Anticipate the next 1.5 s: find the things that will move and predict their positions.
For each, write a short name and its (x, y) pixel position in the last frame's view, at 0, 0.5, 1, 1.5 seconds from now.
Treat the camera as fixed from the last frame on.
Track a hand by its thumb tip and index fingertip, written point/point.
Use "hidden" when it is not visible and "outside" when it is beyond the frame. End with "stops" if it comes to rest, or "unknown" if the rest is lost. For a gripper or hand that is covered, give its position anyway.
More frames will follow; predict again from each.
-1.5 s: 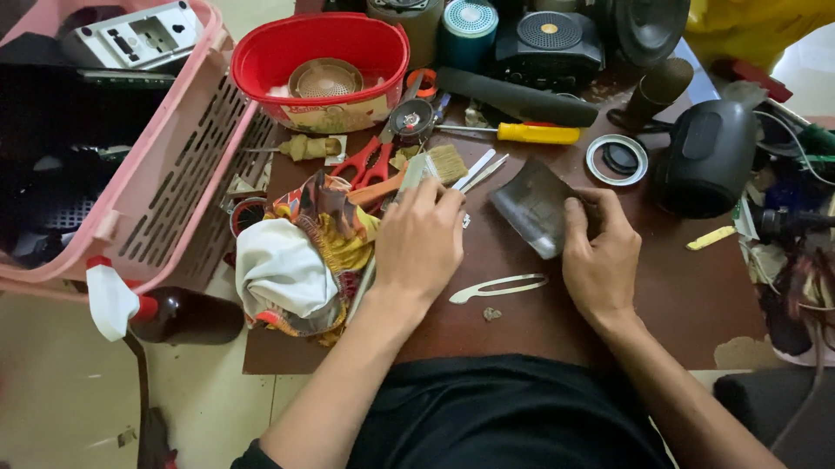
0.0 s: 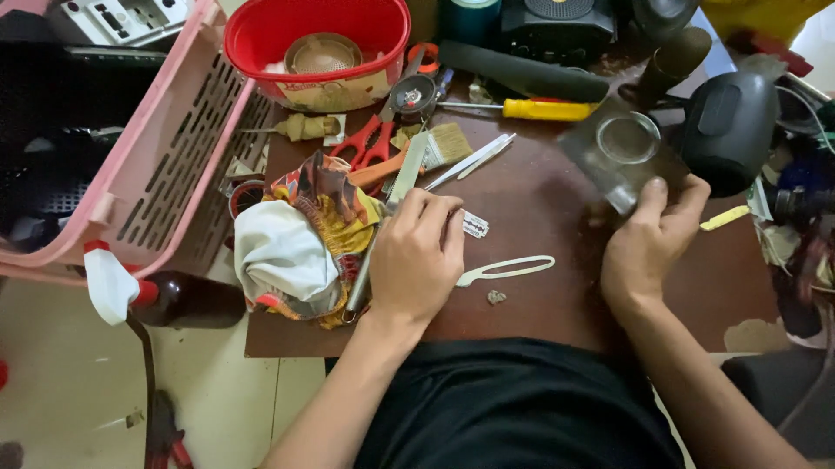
curved dark metal mesh grille: (621, 154) (573, 178) (539, 189) (527, 186)
slim metal knife with slotted handle: (506, 268) (507, 265) (481, 228) (491, 213)
left hand: (457, 213)/(460, 207) (494, 282)/(470, 273) (479, 236)/(476, 175) (498, 217)/(497, 232)
right hand: (664, 186)/(665, 178) (622, 177)/(622, 168) (586, 176)/(589, 167) (579, 143)/(573, 134)

